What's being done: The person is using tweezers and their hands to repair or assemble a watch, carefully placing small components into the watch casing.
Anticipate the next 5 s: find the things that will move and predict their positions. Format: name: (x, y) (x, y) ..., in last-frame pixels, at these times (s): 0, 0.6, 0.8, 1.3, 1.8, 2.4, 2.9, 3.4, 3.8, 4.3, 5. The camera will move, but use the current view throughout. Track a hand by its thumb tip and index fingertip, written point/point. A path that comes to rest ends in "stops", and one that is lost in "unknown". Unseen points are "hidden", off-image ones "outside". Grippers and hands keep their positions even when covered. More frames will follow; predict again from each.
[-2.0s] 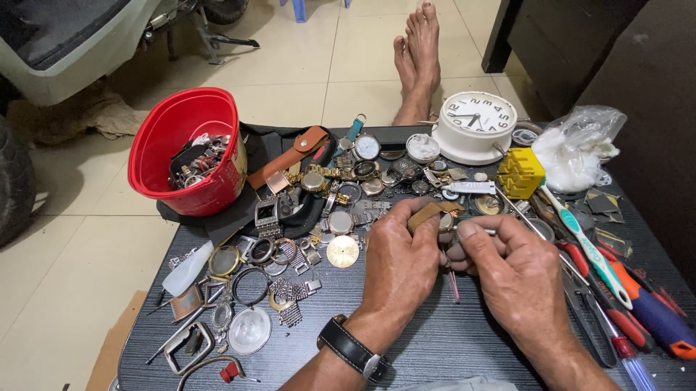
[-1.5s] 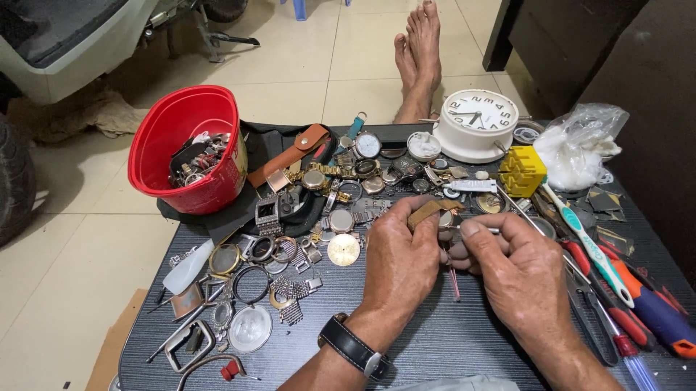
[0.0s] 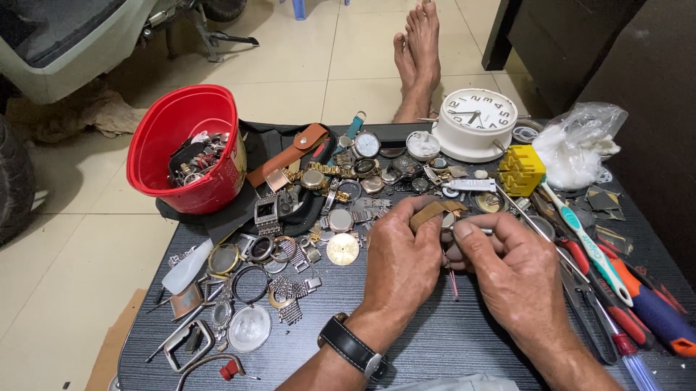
gold wristwatch with mesh band: (446, 216) (445, 216) (444, 216) (443, 217) (445, 217) (445, 219) (443, 217) (446, 217) (444, 219) (458, 232) (443, 222)
thin metal watch tool: (482, 230) (487, 231) (489, 227) (489, 228) (482, 231) (493, 225) (488, 229) (483, 232) (494, 225) (519, 214) (487, 227)
left hand: (436, 223)/(438, 204) (434, 222)/(438, 202) (436, 220)/(441, 206) (433, 223)/(444, 207) (435, 222)/(442, 207) (433, 224)/(443, 206) (435, 222)/(442, 204) (435, 223)/(441, 207) (435, 225)/(443, 205) (442, 240)/(463, 214) (442, 227)/(425, 192)
right hand: (462, 236)/(457, 234) (468, 236)/(465, 233) (473, 230)/(470, 228) (471, 230)/(469, 230) (463, 237)/(458, 235) (476, 225)/(472, 223) (471, 232)/(468, 233) (462, 236)/(458, 236) (476, 226)/(474, 225) (507, 208)/(501, 204) (476, 228)/(474, 232)

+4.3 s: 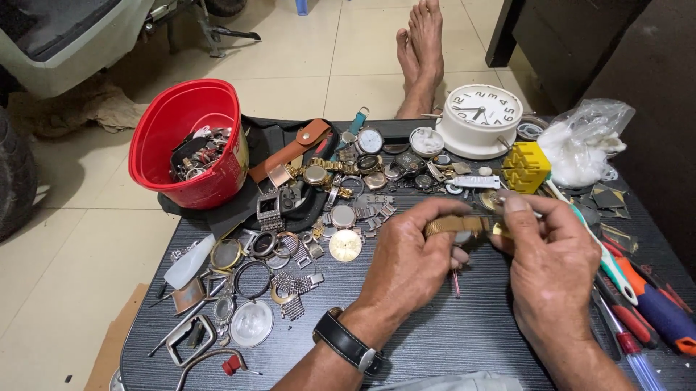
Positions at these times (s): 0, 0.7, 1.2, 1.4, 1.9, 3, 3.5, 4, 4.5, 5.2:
gold wristwatch with mesh band: (462, 230) (447, 219) (446, 218) (446, 217) (451, 224) (454, 225) (457, 227) (453, 223) (450, 221) (445, 219)
thin metal watch tool: (524, 212) (491, 225) stops
left hand: (445, 238)/(467, 211) (446, 224)/(429, 190) (443, 222)/(432, 194) (445, 221)/(434, 193) (448, 230)/(432, 195) (451, 229)/(457, 213) (453, 234)/(461, 213) (451, 223)/(456, 210) (447, 221)/(452, 208) (444, 220)/(447, 203)
right hand: (512, 205)/(506, 202) (480, 226)/(478, 230) (484, 225)/(480, 227) (484, 225)/(480, 227) (485, 227)/(483, 231) (476, 221)/(479, 229) (482, 219)/(486, 228) (487, 218)/(486, 230) (483, 218)/(485, 230) (480, 220)/(480, 233)

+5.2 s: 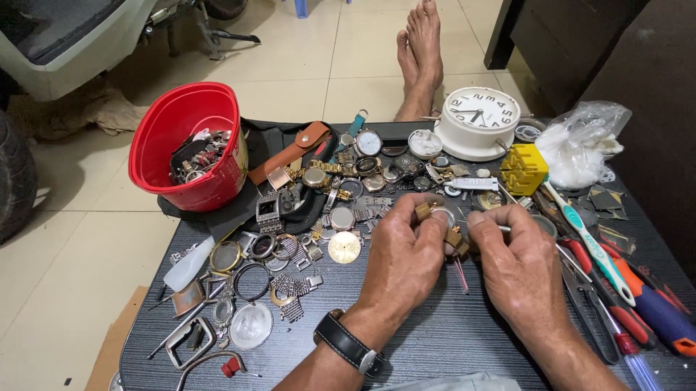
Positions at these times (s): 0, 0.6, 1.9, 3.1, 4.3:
right hand: (478, 221)/(477, 234) (480, 219)/(476, 230) (470, 223)/(462, 233) stops

